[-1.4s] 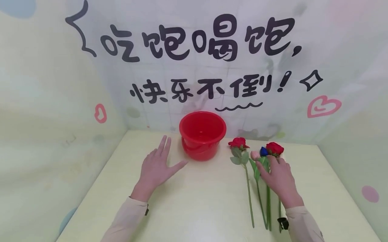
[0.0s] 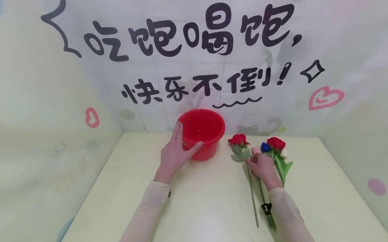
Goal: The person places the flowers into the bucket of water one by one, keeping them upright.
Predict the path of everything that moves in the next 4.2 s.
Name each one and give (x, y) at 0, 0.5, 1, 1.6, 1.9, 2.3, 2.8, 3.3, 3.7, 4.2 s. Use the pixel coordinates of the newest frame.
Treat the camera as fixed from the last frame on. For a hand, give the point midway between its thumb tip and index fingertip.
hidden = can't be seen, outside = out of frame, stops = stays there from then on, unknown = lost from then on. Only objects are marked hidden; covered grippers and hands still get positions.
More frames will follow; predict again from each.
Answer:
red rose with leafy stem: (248, 167) (248, 167) (248, 167) (247, 166) (247, 162) (249, 158) (248, 157) (252, 148) (251, 145) (253, 139)
right hand: (242, 162) (241, 163) (241, 164) (241, 164) (242, 161) (243, 154) (241, 150) (247, 141) (249, 135) (252, 129)

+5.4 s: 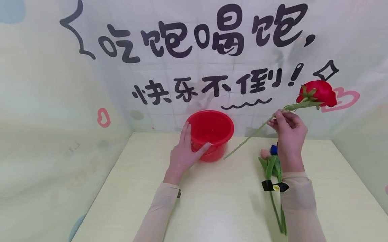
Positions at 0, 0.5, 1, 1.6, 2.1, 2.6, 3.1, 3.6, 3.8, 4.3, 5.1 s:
red rose with leafy stem: (267, 122) (266, 117) (262, 115) (251, 116) (245, 117) (241, 120) (236, 121) (235, 122) stops
right hand: (272, 111) (274, 107) (269, 106) (259, 107) (249, 109) (243, 112) (237, 115) (234, 117) (234, 118) (232, 120) (230, 121)

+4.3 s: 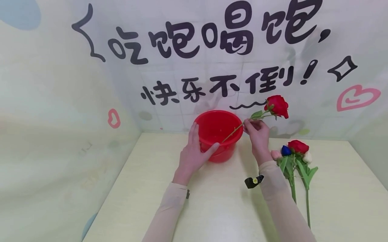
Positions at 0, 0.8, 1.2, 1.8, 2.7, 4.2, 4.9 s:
right hand: (241, 120) (238, 121) (238, 121) (239, 121) (240, 122) (250, 133) (266, 145)

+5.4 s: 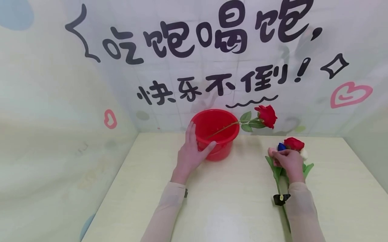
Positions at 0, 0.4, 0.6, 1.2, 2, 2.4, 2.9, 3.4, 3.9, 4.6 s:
pink tulip: (278, 183) (278, 183) (278, 182) (278, 183) (277, 181) (275, 176) (272, 167) (271, 163) (276, 153) (278, 143)
right hand: (268, 153) (267, 157) (267, 158) (267, 160) (270, 158) (269, 153) (273, 142) (275, 137) (283, 131) (293, 121)

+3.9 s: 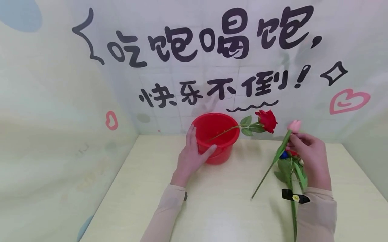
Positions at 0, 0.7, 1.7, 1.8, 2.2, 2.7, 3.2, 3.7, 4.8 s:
pink tulip: (276, 157) (278, 148) (279, 140) (279, 139) (279, 135) (277, 133) (274, 130) (264, 130) (249, 131)
right hand: (283, 135) (293, 126) (300, 121) (302, 121) (303, 121) (303, 121) (299, 119) (286, 118) (268, 121)

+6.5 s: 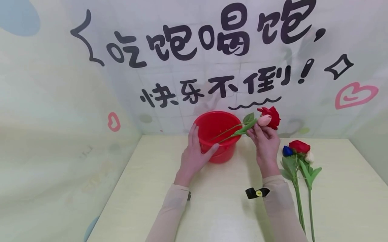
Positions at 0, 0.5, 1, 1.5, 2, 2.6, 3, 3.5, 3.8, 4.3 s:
right hand: (251, 122) (250, 122) (249, 124) (251, 128) (266, 133) (274, 136) (277, 139) (283, 145) (285, 150) (288, 155)

